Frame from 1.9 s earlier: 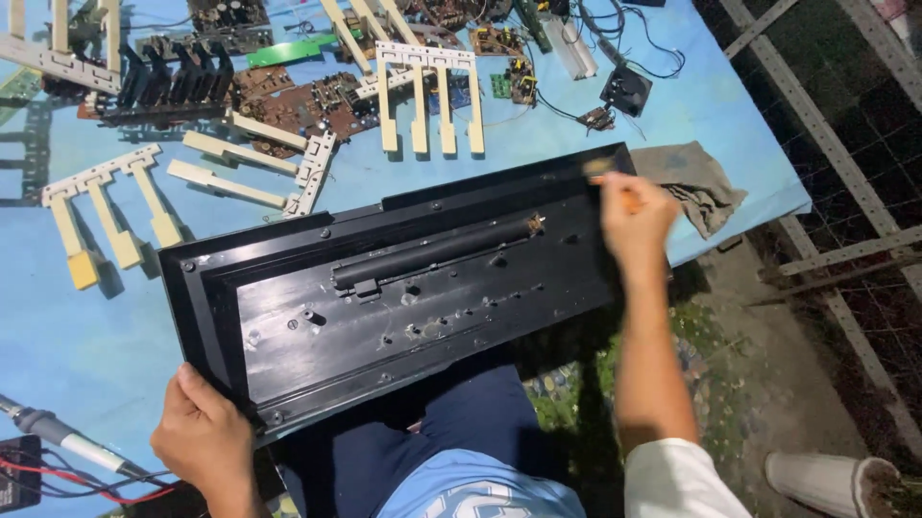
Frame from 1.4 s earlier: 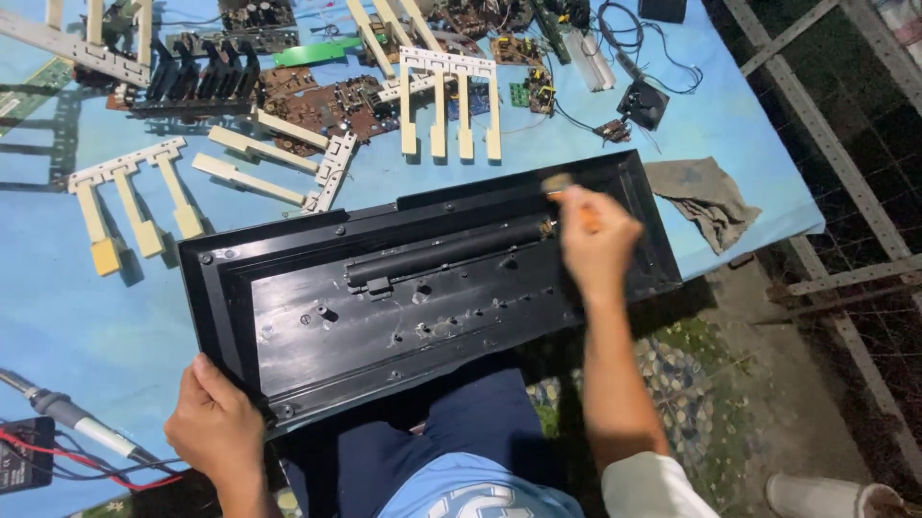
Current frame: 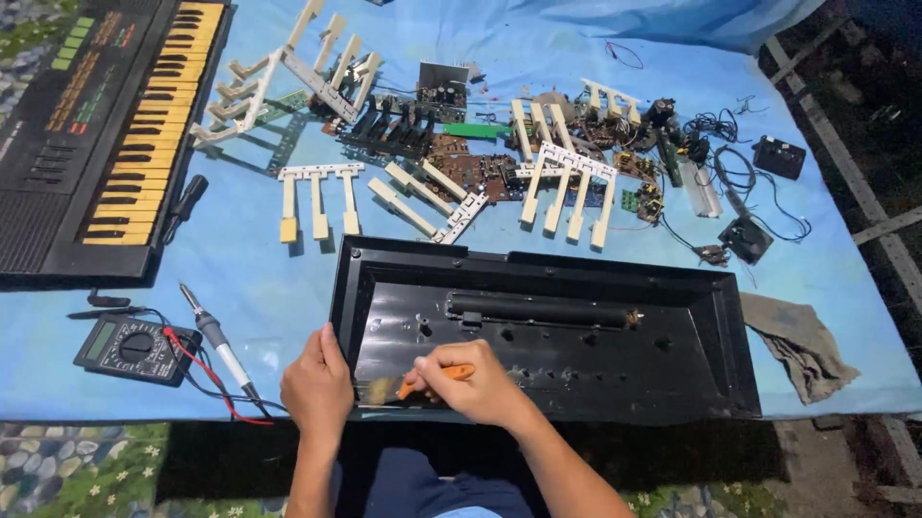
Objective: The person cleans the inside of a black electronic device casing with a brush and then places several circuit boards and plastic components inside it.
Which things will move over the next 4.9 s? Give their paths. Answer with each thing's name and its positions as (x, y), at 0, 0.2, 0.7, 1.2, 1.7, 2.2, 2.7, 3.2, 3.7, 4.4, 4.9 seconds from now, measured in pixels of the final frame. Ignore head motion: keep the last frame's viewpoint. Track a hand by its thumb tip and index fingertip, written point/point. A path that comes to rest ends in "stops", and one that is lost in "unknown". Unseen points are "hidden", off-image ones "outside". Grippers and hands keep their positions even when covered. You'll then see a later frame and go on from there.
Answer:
orange-handled brush: (413, 384) (463, 378) (510, 365) (641, 376) (692, 389) (748, 407) (733, 389) (771, 351) (742, 368) (754, 426) (795, 435)
black plastic casing: (545, 334) (546, 330) (539, 334) (541, 338) (536, 342) (531, 341) (526, 335) (523, 343) (520, 337) (525, 345) (530, 337)
left hand: (326, 332)/(330, 339) (324, 330)/(331, 341) (326, 330)/(331, 338) (329, 331)/(333, 338) (329, 334)/(334, 350) (328, 330)/(333, 347) (336, 324)/(337, 330) (339, 327)/(338, 334) (334, 328)/(335, 334) (334, 332)/(335, 349) (335, 338)/(337, 361)
right hand: (423, 365)/(414, 382) (466, 363)/(463, 379) (523, 360)/(507, 365) (661, 357)/(645, 369) (720, 372)/(700, 382) (777, 399)/(762, 403) (766, 367)/(763, 389) (806, 333)/(787, 352) (764, 342)/(754, 367) (775, 405)/(768, 427) (809, 375)/(820, 404)

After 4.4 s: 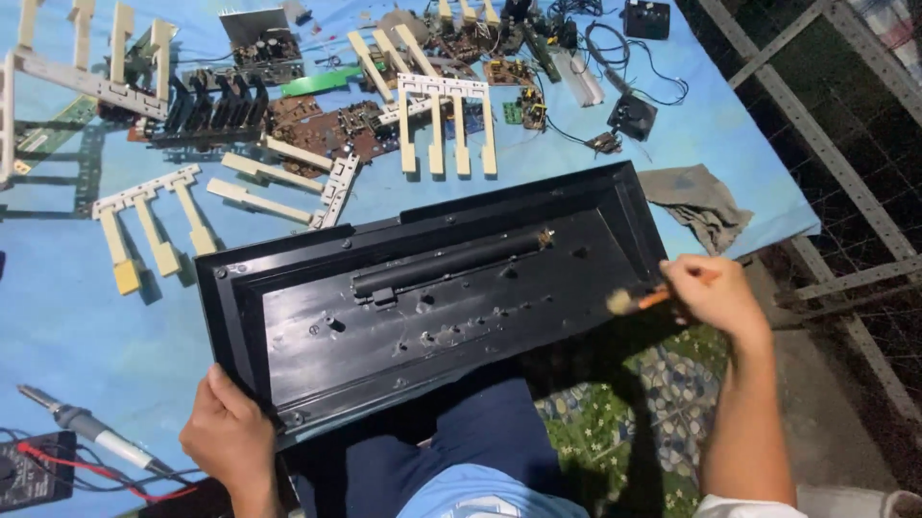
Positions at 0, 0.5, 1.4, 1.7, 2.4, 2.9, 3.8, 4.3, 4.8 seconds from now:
orange-handled brush: (657, 295) (698, 285) hidden hidden hidden hidden hidden hidden hidden
large brown circuit board: (327, 135) (327, 135) (327, 135) (327, 135) (327, 135) (327, 135) (331, 142) (323, 116) (359, 109)
white four-key section: (445, 121) (445, 121) (445, 121) (444, 114) (501, 72) stops
left hand: (211, 373)/(227, 387) (212, 380)/(231, 400) (194, 395)/(213, 409) (194, 396)/(203, 400) (179, 403)/(201, 412) (178, 399)/(196, 404) (173, 397)/(193, 403) (170, 400)/(189, 405) (166, 405)/(187, 411)
right hand: (669, 269)/(668, 292) (696, 228)/(711, 250) (497, 148)/(505, 126) (456, 156)/(472, 152) (403, 141)/(396, 116) (393, 138)/(372, 113) (383, 159)/(371, 107) (389, 132)/(358, 48) (409, 155)/(415, 58)

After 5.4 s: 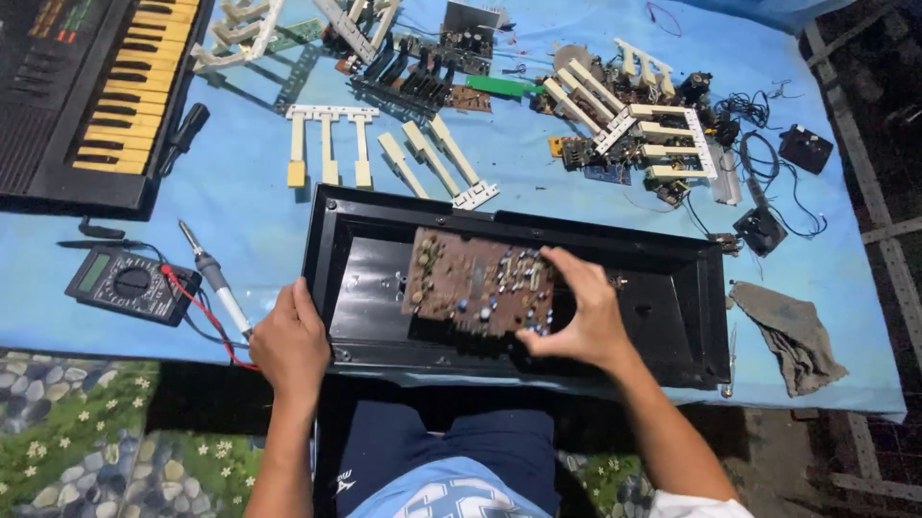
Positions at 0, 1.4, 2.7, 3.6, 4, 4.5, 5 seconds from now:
large brown circuit board: (480, 283) (487, 338) (521, 346) (547, 350) (574, 337) (599, 360) (664, 374)
left hand: (299, 282)/(307, 302) (301, 284)/(307, 315) (303, 286)/(311, 311) (308, 287)/(314, 316) (305, 287)/(311, 321) (303, 277)/(305, 309) (311, 286)/(303, 283)
right hand: (522, 336)/(543, 252) (528, 381)/(543, 305) (565, 392)/(579, 325) (582, 396)/(607, 331) (601, 389)/(633, 327) (631, 410)/(667, 352) (692, 435)/(730, 384)

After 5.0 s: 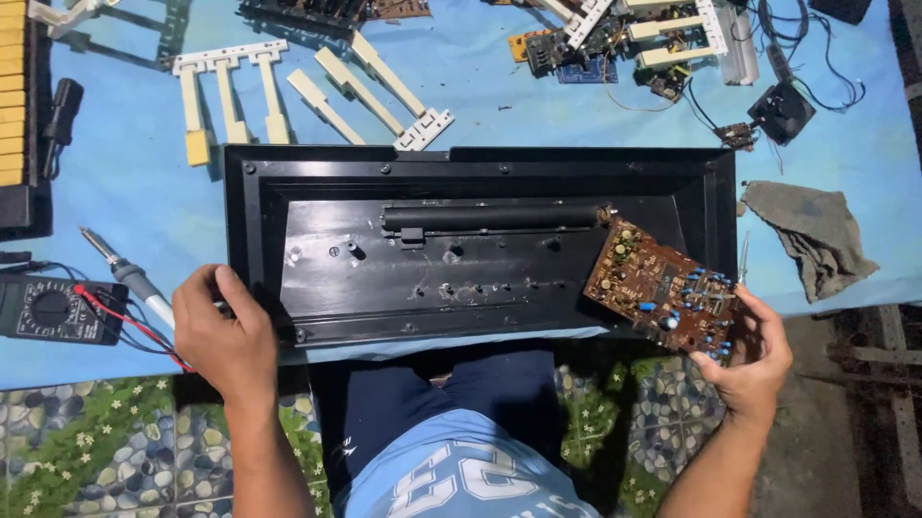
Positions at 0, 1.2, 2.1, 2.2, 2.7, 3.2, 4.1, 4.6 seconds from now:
black plastic casing: (484, 245) (491, 235) (481, 241) (479, 241) (489, 238) (484, 235) (478, 236) (506, 232)
large brown circuit board: (664, 292) (712, 251) (637, 189) (623, 192) (445, 276) (415, 276) (128, 180) (66, 167)
left hand: (224, 273)/(217, 269) (268, 291)/(242, 269) (262, 290)/(222, 267) (262, 290)/(221, 267) (262, 290)/(221, 264) (257, 290)/(216, 264) (253, 293)/(205, 268) (258, 294)/(214, 259)
right hand: (696, 354)/(740, 294) (713, 314)/(793, 284) (643, 256)/(727, 203) (635, 258)/(716, 204) (486, 328)/(517, 244) (466, 322)/(491, 240) (243, 219)/(225, 91) (150, 196)/(146, 113)

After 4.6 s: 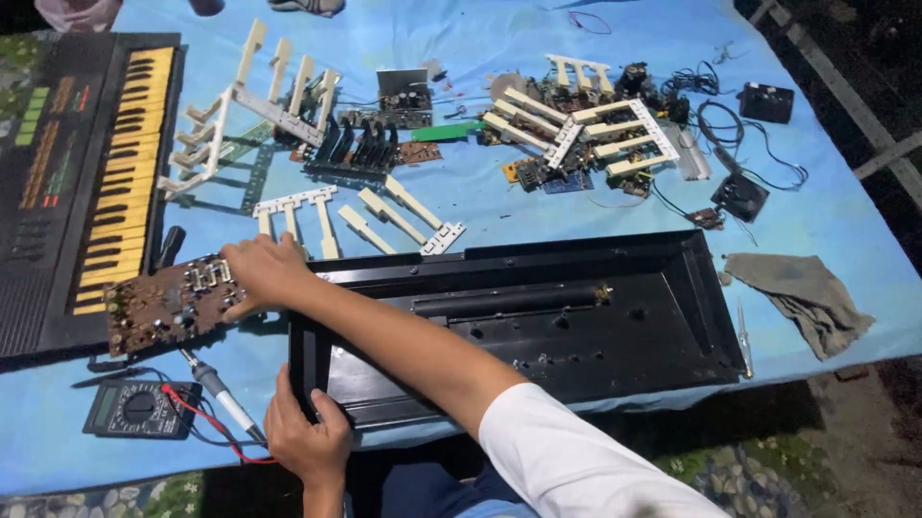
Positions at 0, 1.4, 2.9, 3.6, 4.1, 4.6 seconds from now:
black plastic casing: (519, 328) (488, 326) stops
large brown circuit board: (176, 305) (153, 299) stops
narrow brown circuit board: (416, 152) (404, 155) (377, 157) (402, 51) (382, 117) (333, 298)
left hand: (315, 398)/(283, 368) (304, 395)/(268, 363) (299, 395)/(261, 362) (299, 394)/(263, 363) (287, 385)/(245, 363) (278, 288)/(266, 247)
right hand: (229, 324)/(236, 261) (426, 173)/(423, 139) (400, 171)/(404, 153) (422, 77)/(423, 74) (425, 123)/(424, 137) (399, 269)/(395, 280)

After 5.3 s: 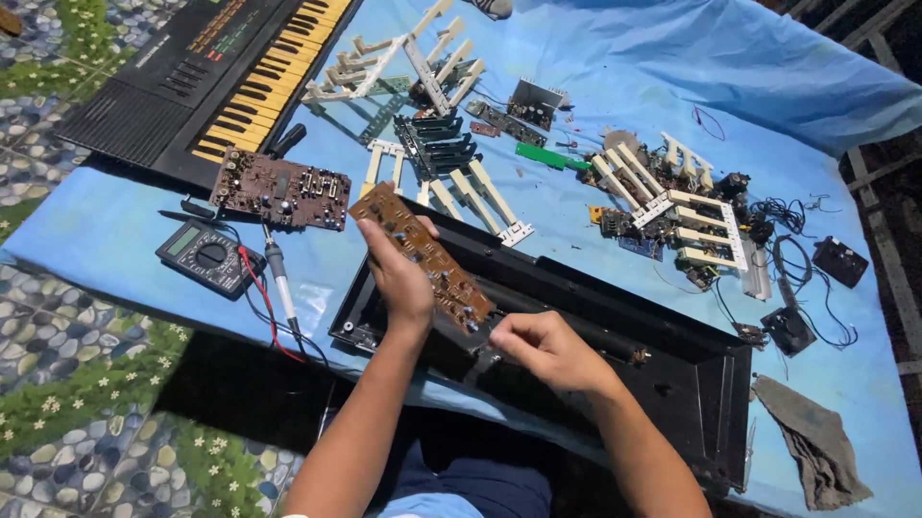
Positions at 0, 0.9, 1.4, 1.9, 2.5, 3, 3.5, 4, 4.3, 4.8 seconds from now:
narrow brown circuit board: (424, 260) (459, 289) (469, 305) (422, 291) (515, 310) (536, 372) (540, 375) (538, 378) (536, 375) (534, 370)
thin black wire: (483, 345) (548, 239) (546, 234) (572, 238) (595, 243) stops
left hand: (360, 212)/(444, 221) (423, 224)/(484, 260) (435, 232)/(488, 272) (359, 250)/(423, 257) (403, 291)/(423, 272) (474, 353)/(473, 323) (482, 371)/(479, 345) (471, 380)/(464, 358) (471, 380)/(467, 360) (482, 371)/(479, 336)
right hand: (497, 340)/(497, 356) (593, 229)/(585, 240) (579, 216)/(573, 227) (575, 234)/(598, 214) (542, 354)/(550, 308) (575, 410)/(575, 368) (576, 410)/(577, 369) (572, 412)/(575, 371) (568, 410)/(574, 369) (566, 404)/(574, 361)

